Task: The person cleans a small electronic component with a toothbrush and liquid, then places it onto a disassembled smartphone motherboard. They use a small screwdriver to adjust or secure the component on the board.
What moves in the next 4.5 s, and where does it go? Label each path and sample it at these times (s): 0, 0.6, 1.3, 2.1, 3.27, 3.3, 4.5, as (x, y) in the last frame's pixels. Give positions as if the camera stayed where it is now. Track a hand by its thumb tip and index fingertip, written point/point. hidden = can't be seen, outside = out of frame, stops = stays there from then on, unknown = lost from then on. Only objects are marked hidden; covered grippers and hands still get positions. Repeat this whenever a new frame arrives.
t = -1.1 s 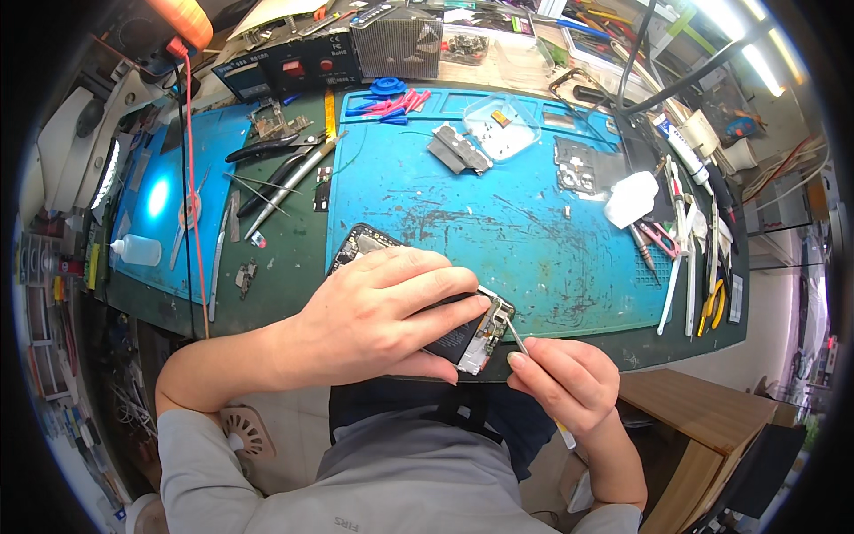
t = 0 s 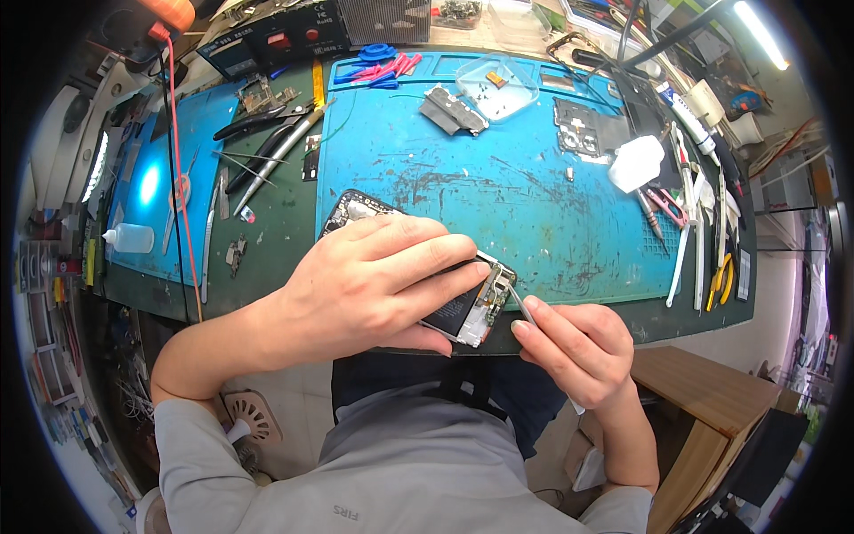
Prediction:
thin metal precision tool with yellow band: (543, 340) (542, 344) (563, 352) (533, 354) (547, 354) (546, 355) (583, 289)
right hand: (527, 334)/(519, 324) (533, 331)/(518, 322) (542, 346)/(539, 327) (524, 347)/(508, 338) (538, 336)/(521, 312) (537, 338)/(520, 312) (596, 354)/(577, 233)

